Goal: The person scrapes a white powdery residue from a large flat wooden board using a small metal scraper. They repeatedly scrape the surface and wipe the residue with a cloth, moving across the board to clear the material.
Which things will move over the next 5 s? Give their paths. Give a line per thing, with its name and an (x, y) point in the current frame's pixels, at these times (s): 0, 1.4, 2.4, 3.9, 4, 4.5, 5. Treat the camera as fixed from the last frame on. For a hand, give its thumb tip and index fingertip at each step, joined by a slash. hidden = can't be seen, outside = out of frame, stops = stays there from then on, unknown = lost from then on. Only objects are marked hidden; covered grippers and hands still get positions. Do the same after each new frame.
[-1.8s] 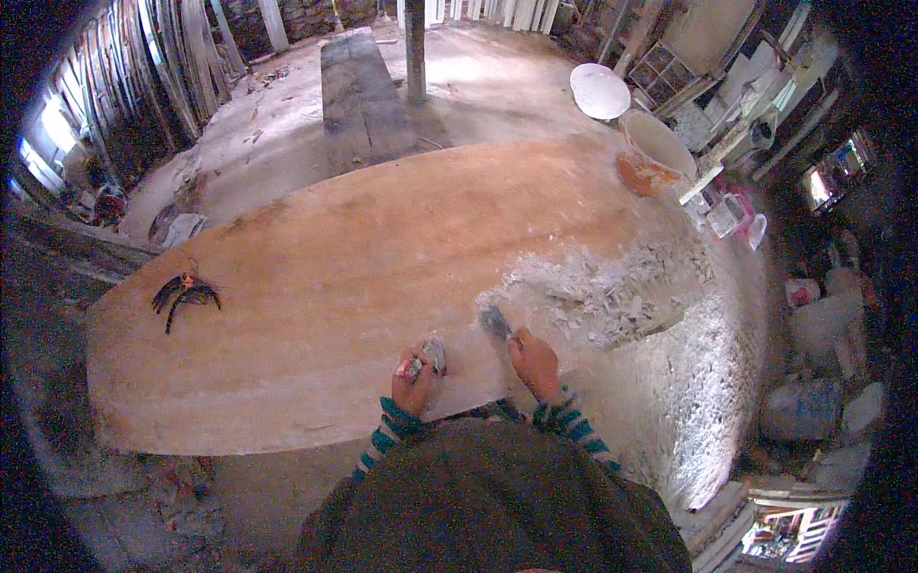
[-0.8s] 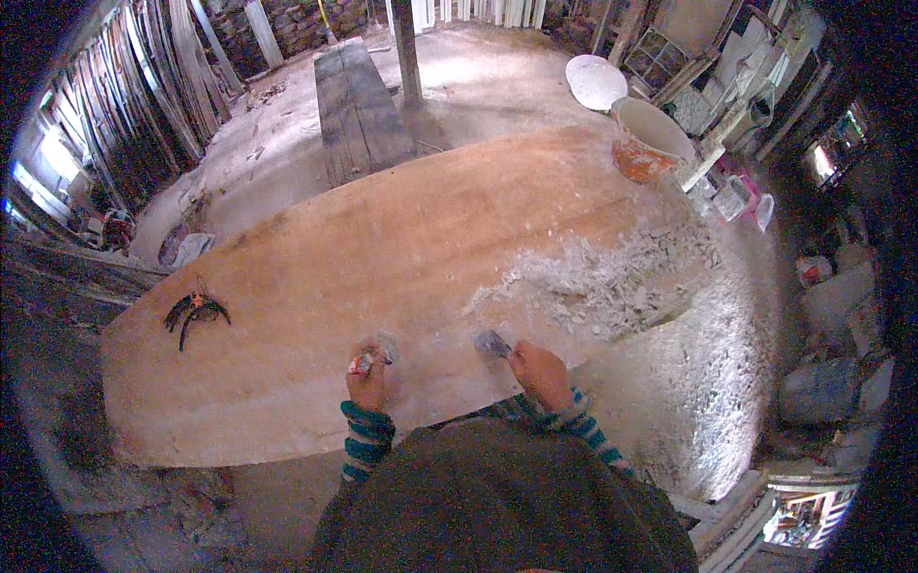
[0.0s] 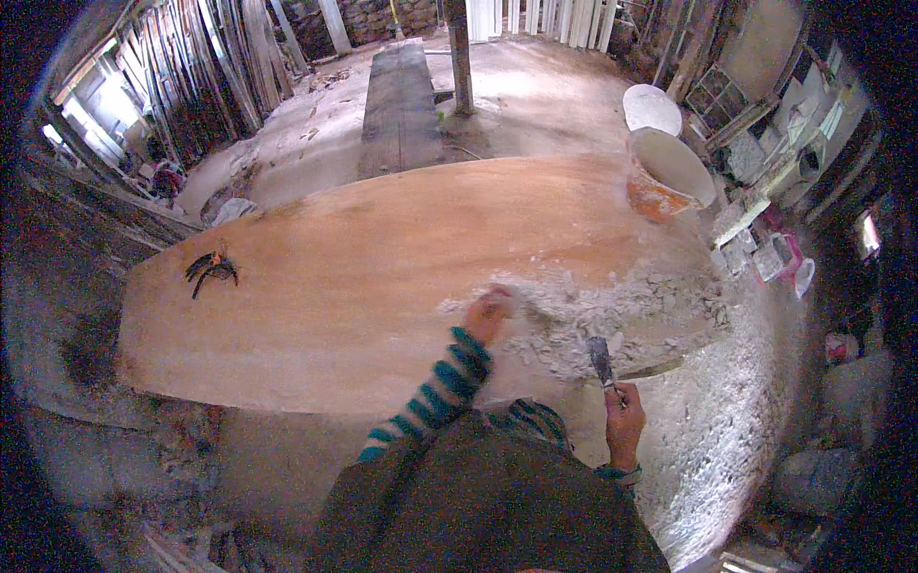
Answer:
small metal scraper: (602, 364) (631, 355) (622, 355) (630, 367) (634, 365) (636, 353) (618, 354)
small dusty brush: (501, 301) (338, 323) (442, 285) (416, 230) (407, 244) (612, 279) (470, 232)
left hand: (504, 306)/(507, 296) (342, 325)/(338, 312) (438, 285)/(438, 279) (426, 230)/(423, 227) (420, 247)/(416, 240) (616, 287)/(619, 278) (472, 232)/(463, 230)
right hand: (609, 392)/(615, 388) (643, 381)/(644, 377) (636, 383)/(639, 379) (640, 393)/(643, 392) (644, 392)/(648, 389) (645, 382)/(649, 378) (629, 380)/(633, 375)

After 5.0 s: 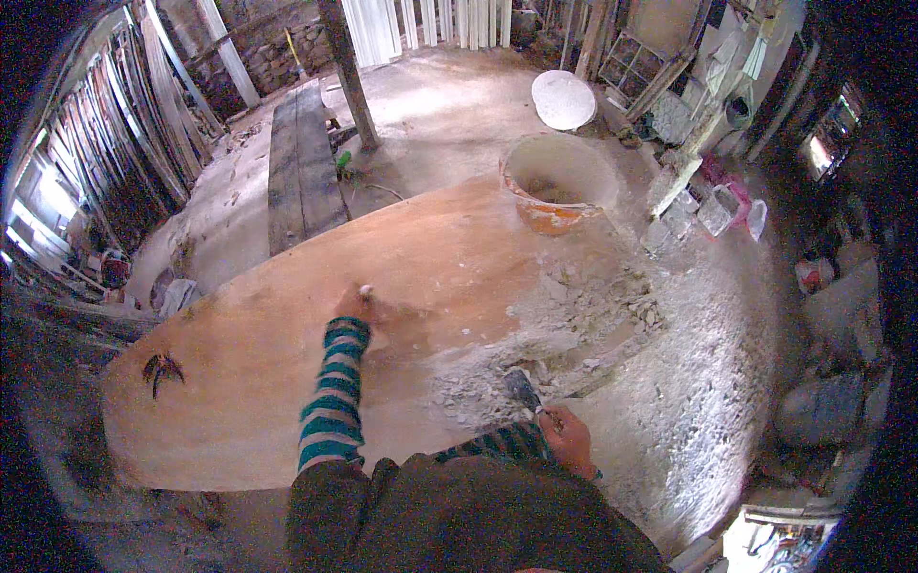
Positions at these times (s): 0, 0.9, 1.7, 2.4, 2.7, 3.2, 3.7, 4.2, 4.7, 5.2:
small metal scraper: (526, 393) (493, 378) (631, 294) (648, 304) (668, 292) (501, 394) (582, 342) (545, 375) (633, 312) (650, 306)
small dusty brush: (366, 292) (392, 353) (543, 351) (435, 397) (414, 416) (440, 428) (526, 360) (488, 382) (597, 317) (594, 301)
left hand: (367, 293)/(359, 292) (393, 354)/(392, 352) (548, 350)/(544, 342) (437, 398)/(429, 396) (418, 418)/(411, 416) (444, 420)/(436, 417) (536, 363)/(528, 355) (500, 380)/(493, 375) (604, 316)/(594, 312) (597, 299)/(590, 295)
right hand: (543, 418)/(549, 410) (520, 386)/(515, 379) (645, 300)/(646, 297) (662, 308)/(664, 306) (677, 298)/(680, 297) (530, 391)/(526, 385) (602, 344)/(600, 338) (563, 378)/(564, 374) (647, 306)/(647, 306) (661, 310)/(660, 305)

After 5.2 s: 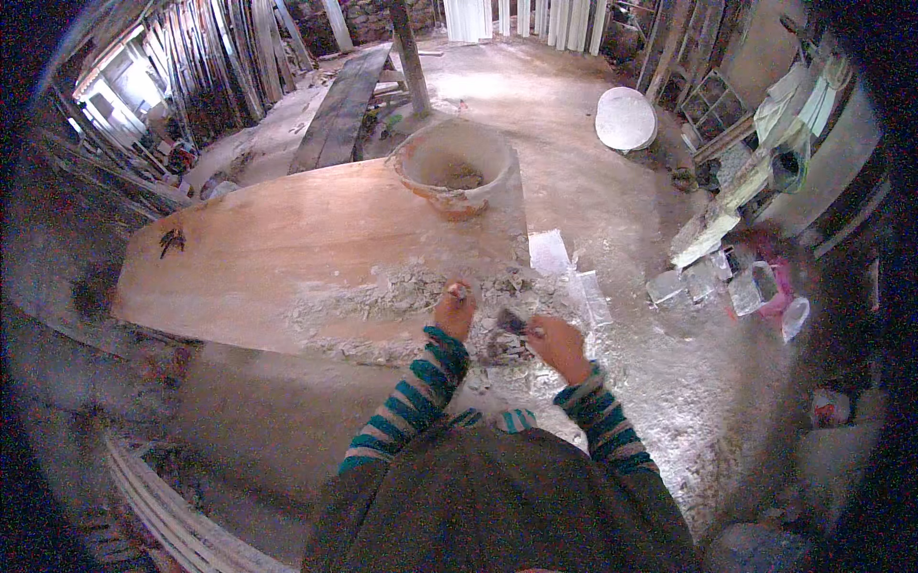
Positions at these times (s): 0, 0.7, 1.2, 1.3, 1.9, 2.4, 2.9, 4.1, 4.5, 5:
small metal scraper: (515, 324) (560, 316) (495, 322) (520, 321) (379, 278) (490, 285) (517, 264) (519, 297) (557, 309) (558, 330)
small dusty brush: (460, 294) (520, 315) (456, 306) (485, 311) (306, 281) (478, 281) (473, 262) (468, 271) (503, 285) (310, 279)
left hand: (465, 293)/(459, 286) (527, 316)/(525, 312) (457, 306)/(450, 295) (490, 313)/(485, 300) (318, 274)/(315, 272) (470, 284)/(467, 273) (481, 259)/(481, 253) (477, 277)/(473, 268) (504, 288)/(505, 282) (314, 283)/(314, 276)
right hand: (527, 334)/(531, 329) (567, 322)/(569, 321) (510, 330)/(511, 324) (536, 328)/(537, 321) (398, 288)/(399, 282) (497, 287)/(501, 281) (530, 270)/(536, 265) (537, 307)/(539, 304) (572, 324)/(576, 324) (560, 351)/(568, 347)

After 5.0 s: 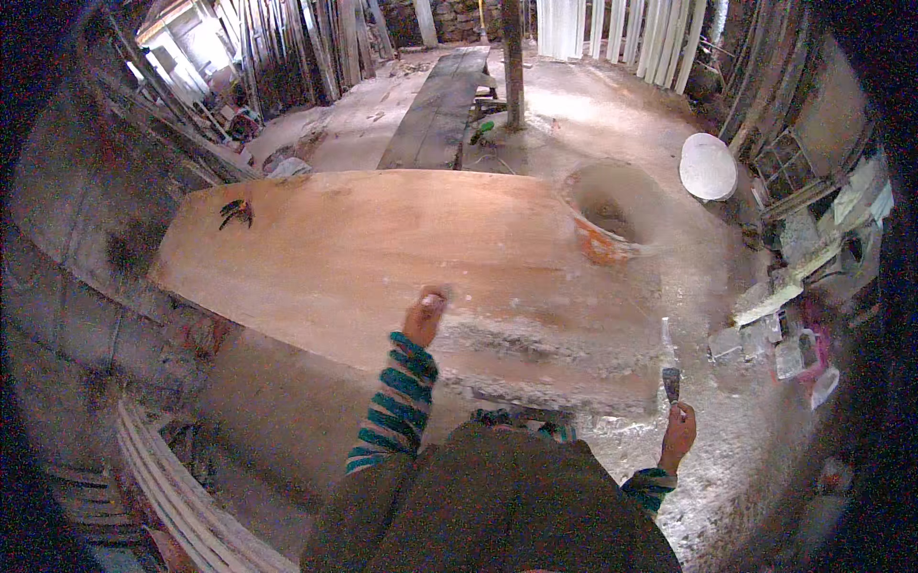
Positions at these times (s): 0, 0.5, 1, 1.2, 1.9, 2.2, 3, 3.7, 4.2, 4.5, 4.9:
small metal scraper: (673, 387) (604, 410) (515, 433) (498, 456) (414, 399) (421, 395) (440, 404) (443, 405) (441, 404) (446, 398) (467, 399)
small dusty brush: (435, 298) (453, 319) (382, 319) (459, 341) (334, 302) (376, 323) (372, 322) (369, 323) (379, 330) (369, 333) (378, 335)
left hand: (438, 304)/(440, 296) (460, 328)/(459, 316) (387, 322)/(386, 309) (460, 351)/(462, 336) (336, 307)/(338, 300) (374, 327)/(375, 320) (372, 327)/(370, 321) (370, 330)/(367, 325) (377, 336)/(375, 333) (369, 338)/(366, 335) (377, 339)/(377, 333)
right hand: (672, 407)/(677, 403) (606, 433)/(614, 430) (518, 463)/(531, 460) (499, 484)/(511, 481) (395, 417)/(407, 415) (401, 415)/(413, 416) (422, 422)/(434, 426) (428, 424)/(440, 425) (433, 418)/(446, 419) (432, 416)/(444, 419) (451, 415)/(461, 417)

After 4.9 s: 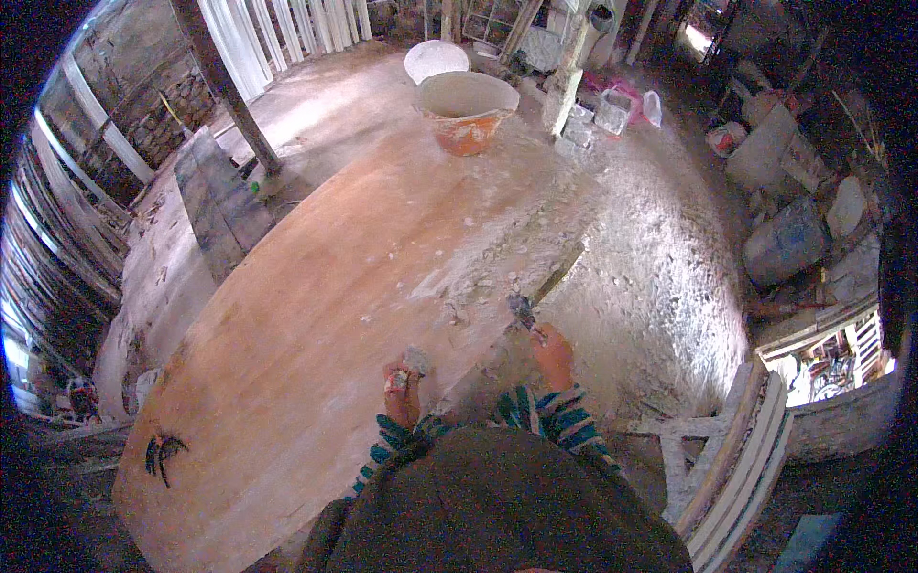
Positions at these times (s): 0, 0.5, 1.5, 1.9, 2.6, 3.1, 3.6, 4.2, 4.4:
small metal scraper: (524, 312) (546, 310) (547, 298) (559, 298) (541, 308) (539, 308) (545, 264) (568, 269) (572, 273)
small dusty brush: (410, 368) (435, 355) (448, 346) (451, 344) (405, 361) (423, 356) (425, 357) (497, 260) (417, 308)
left hand: (412, 372)/(407, 368) (440, 358)/(434, 355) (457, 345)/(452, 344) (460, 342)/(455, 339) (412, 360)/(404, 360) (428, 355)/(422, 354) (430, 355)/(424, 353) (498, 268)/(488, 259) (431, 309)/(423, 304)
right hand: (531, 333)/(535, 329) (560, 327)/(561, 322) (565, 311)/(563, 309) (576, 308)/(574, 306) (560, 320)/(559, 317) (554, 324)/(553, 320) (563, 277)/(564, 275) (589, 285)/(586, 280) (593, 288)/(589, 281)

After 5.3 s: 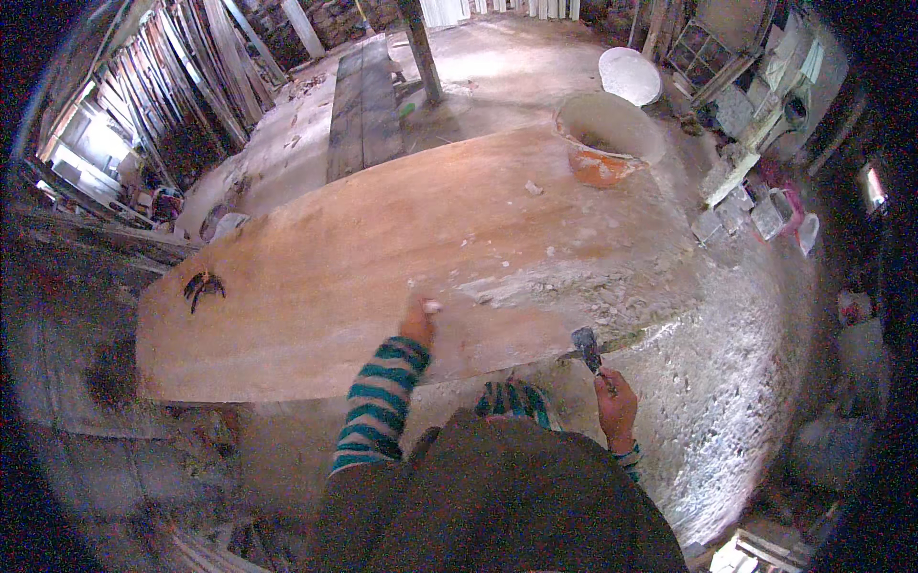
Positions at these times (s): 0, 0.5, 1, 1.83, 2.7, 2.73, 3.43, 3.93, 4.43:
small metal scraper: (590, 352) (535, 343) (541, 346) (521, 307) (520, 320) (516, 317) (501, 307) (520, 306) (520, 295)
small dusty brush: (429, 305) (419, 308) (423, 353) (426, 352) (427, 357) (428, 357) (426, 349) stops
left hand: (437, 304)/(436, 302) (421, 314)/(420, 303) (426, 355)/(424, 348) (428, 352)/(422, 349) (428, 357)/(427, 353) (426, 359)/(426, 355) (433, 345)/(425, 337) stops
right hand: (600, 382)/(605, 372) (546, 367)/(556, 361) (550, 360)/(560, 359) (533, 323)/(544, 322) (530, 326)/(537, 324) (531, 330)/(539, 328) (513, 310)/(521, 306) (535, 316)/(544, 316) (535, 301)/(543, 296)

